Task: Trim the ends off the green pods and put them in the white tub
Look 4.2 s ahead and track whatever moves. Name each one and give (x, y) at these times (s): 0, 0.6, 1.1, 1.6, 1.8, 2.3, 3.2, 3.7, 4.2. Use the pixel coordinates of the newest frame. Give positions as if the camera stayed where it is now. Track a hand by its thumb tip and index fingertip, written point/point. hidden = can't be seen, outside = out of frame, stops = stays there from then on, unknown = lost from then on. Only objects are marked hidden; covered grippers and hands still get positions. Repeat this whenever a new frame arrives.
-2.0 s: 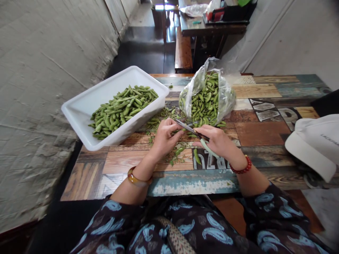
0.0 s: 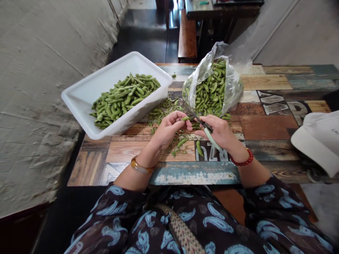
scissors with pale green handles: (204, 126) (209, 121) (202, 125) (198, 128) (199, 129) (199, 128) (198, 125) (197, 127) (207, 118)
green pod: (182, 143) (184, 139) (182, 123) (179, 123) (180, 122) (179, 123) (175, 120) (176, 118) hidden
left hand: (187, 122)/(187, 119) (184, 143)/(182, 141) (185, 119)/(185, 124) (187, 123)/(189, 124) (188, 124)/(189, 127) (189, 125)/(185, 125) (186, 120)/(182, 119) (183, 118)/(180, 119) (197, 149)/(199, 148)
right hand: (195, 134)/(195, 121) (199, 126)/(200, 114) (195, 136)/(195, 120) (193, 141)/(190, 124) (193, 141)/(191, 126) (194, 137)/(193, 125) (193, 137)/(191, 120) (193, 134)/(191, 121) (198, 124)/(200, 113)

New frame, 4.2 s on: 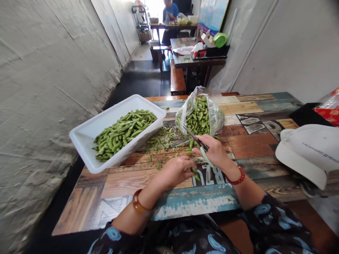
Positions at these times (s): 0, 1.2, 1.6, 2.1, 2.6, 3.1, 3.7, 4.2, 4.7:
scissors with pale green handles: (199, 143) (192, 150) (193, 151) (196, 146) (194, 150) (193, 150) (193, 151) (199, 142) (209, 135)
green pod: (196, 174) (174, 149) (173, 149) (178, 144) (171, 147) (172, 148) (174, 148) (173, 142) hidden
left hand: (195, 174)/(196, 172) (183, 149)/(182, 150) (184, 150)/(180, 153) (178, 147)/(174, 146) (180, 147)/(180, 145) (182, 148)/(181, 147) (182, 148)/(179, 149) (174, 143)/(175, 139) unknown
right hand: (193, 149)/(193, 139) (189, 162)/(187, 149) (190, 161)/(187, 150) (190, 158)/(191, 145) (190, 160)/(187, 146) (190, 161)/(187, 148) (189, 161)/(186, 150) (194, 148)/(194, 139) (201, 140)/(202, 131)

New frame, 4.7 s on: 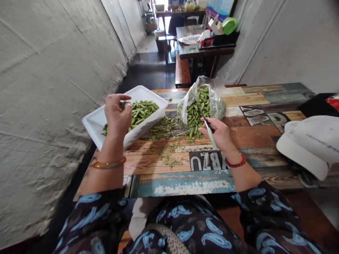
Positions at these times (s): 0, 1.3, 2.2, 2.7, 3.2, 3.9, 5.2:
scissors with pale green handles: (207, 124) (214, 124) (220, 124) (217, 123) (227, 123) (225, 124) (229, 121)
clear plastic bag of green pods: (201, 104) (204, 106) (202, 115) (201, 114) stops
pile of pod trimmings: (164, 131) (164, 131) (164, 131) (164, 131) (171, 131) (169, 132) (162, 129)
right hand: (199, 130)/(200, 121) (216, 113)/(213, 118) (221, 113)/(217, 119) (221, 113)/(216, 120) (230, 112)/(225, 117) (227, 115)/(222, 118) (232, 111)/(226, 116)

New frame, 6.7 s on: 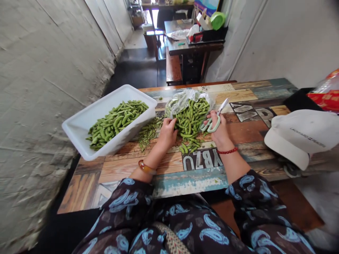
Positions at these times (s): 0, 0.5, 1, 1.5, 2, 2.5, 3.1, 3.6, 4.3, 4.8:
scissors with pale green handles: (215, 118) (220, 115) (211, 120) (197, 130) (184, 136) (182, 139) (184, 138) (183, 136) (181, 139) (180, 139)
green pod: hidden hidden hidden (171, 133) (167, 133) (165, 139) (170, 136) (166, 134) (162, 139) (162, 138)
left hand: (175, 130)/(177, 118) (187, 150)/(188, 135) (186, 139)/(189, 141) (176, 137)/(173, 138) (170, 134)/(171, 136) (175, 138)/(177, 139) (173, 138)/(174, 140) (167, 134)/(165, 133) (173, 140)/(174, 138) (174, 139)/(175, 139)
right hand: (212, 110)/(211, 113) (215, 110)/(213, 110) (205, 115)/(205, 113) (186, 135)/(186, 121) (178, 149)/(177, 133) (178, 151)/(176, 136) (179, 147)/(177, 135) (178, 147)/(177, 133) (179, 149)/(175, 135) (178, 149)/(175, 138)

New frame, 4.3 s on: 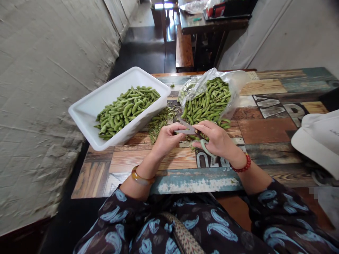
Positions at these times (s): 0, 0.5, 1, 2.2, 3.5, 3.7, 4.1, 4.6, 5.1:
scissors with pale green handles: (197, 133) (196, 133) (207, 125) (199, 131) (201, 134) (201, 134) (204, 132) (201, 129) (199, 131)
green pod: hidden hidden (193, 137) (176, 130) (177, 133) (177, 132) (183, 128) (182, 122) (183, 129)
left hand: (188, 134)/(190, 131) (190, 133)/(191, 133) (188, 135)/(192, 136) (189, 131)/(188, 130) (191, 134)/(193, 133) (190, 133)/(192, 132) (188, 131)/(186, 131) (183, 127)/(176, 125) (191, 131)/(185, 129)
right hand: (193, 144)/(190, 129) (194, 145)/(190, 131) (198, 134)/(200, 120) (195, 143)/(192, 127) (198, 144)/(194, 133) (198, 143)/(195, 132) (197, 140)/(196, 128) (195, 140)/(194, 126) (193, 143)/(193, 128)

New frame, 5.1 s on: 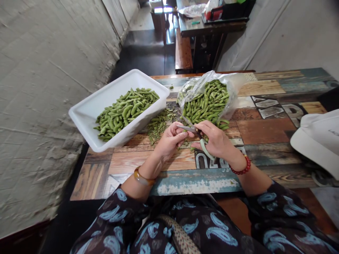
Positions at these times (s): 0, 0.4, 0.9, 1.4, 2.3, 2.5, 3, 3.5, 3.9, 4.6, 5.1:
scissors with pale green handles: (198, 132) (202, 131) (208, 127) (203, 128) (197, 134) (197, 135) (203, 129) (197, 133) (197, 133) (197, 132) (223, 115)
green pod: hidden hidden hidden (175, 131) (174, 132) (174, 133) (182, 130) (173, 131) (172, 131) (172, 131) hidden
left hand: (190, 132)/(184, 130) (186, 130)/(184, 125) (198, 145)/(198, 145) (186, 129)/(182, 129) (189, 135)/(186, 133) (189, 135)/(186, 135) (184, 128)/(180, 128) (186, 130)/(181, 130) (186, 130)/(181, 131) (185, 129)/(180, 131) (202, 138)/(203, 138)
right hand: (192, 144)/(192, 129) (195, 138)/(195, 127) (197, 133)/(199, 121) (195, 139)/(196, 124) (192, 147)/(190, 132) (193, 147)/(190, 133) (194, 140)/(195, 126) (191, 145)/(190, 129) (192, 144)/(191, 130) (193, 141)/(192, 130) (211, 121)/(214, 109)

